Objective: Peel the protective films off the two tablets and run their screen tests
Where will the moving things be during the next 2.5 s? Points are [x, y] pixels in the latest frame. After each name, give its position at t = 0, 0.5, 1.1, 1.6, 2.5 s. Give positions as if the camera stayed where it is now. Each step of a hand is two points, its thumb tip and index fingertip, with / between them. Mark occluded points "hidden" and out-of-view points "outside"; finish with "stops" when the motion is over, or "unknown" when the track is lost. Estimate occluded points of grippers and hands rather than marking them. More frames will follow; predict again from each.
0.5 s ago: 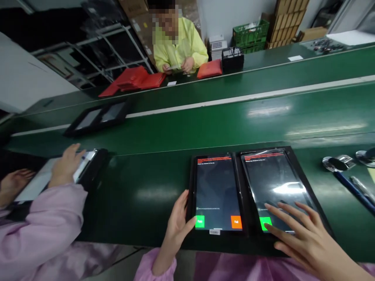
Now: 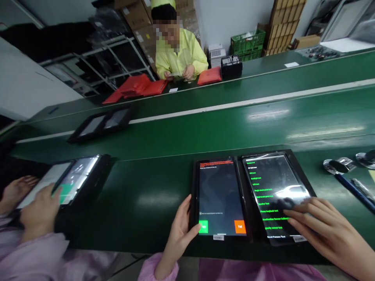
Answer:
left hand: [196, 219]/[189, 196] [200, 171]/[204, 169] [203, 169]/[207, 167] [197, 168]/[200, 167] [204, 164]/[199, 156]
right hand: [293, 217]/[281, 215] [254, 169]/[250, 169] [252, 163]/[248, 165] [256, 162]/[251, 161] [284, 161]/[279, 146]

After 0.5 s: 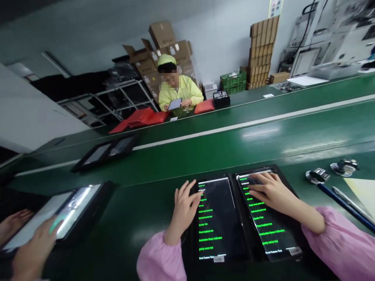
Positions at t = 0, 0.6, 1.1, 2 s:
left hand: [199, 190]/[203, 189] [202, 188]/[206, 186] [197, 187]/[199, 186] [203, 183]/[198, 175]
right hand: [248, 184]/[245, 185] [247, 179]/[244, 181] [250, 177]/[245, 177] [274, 175]/[268, 161]

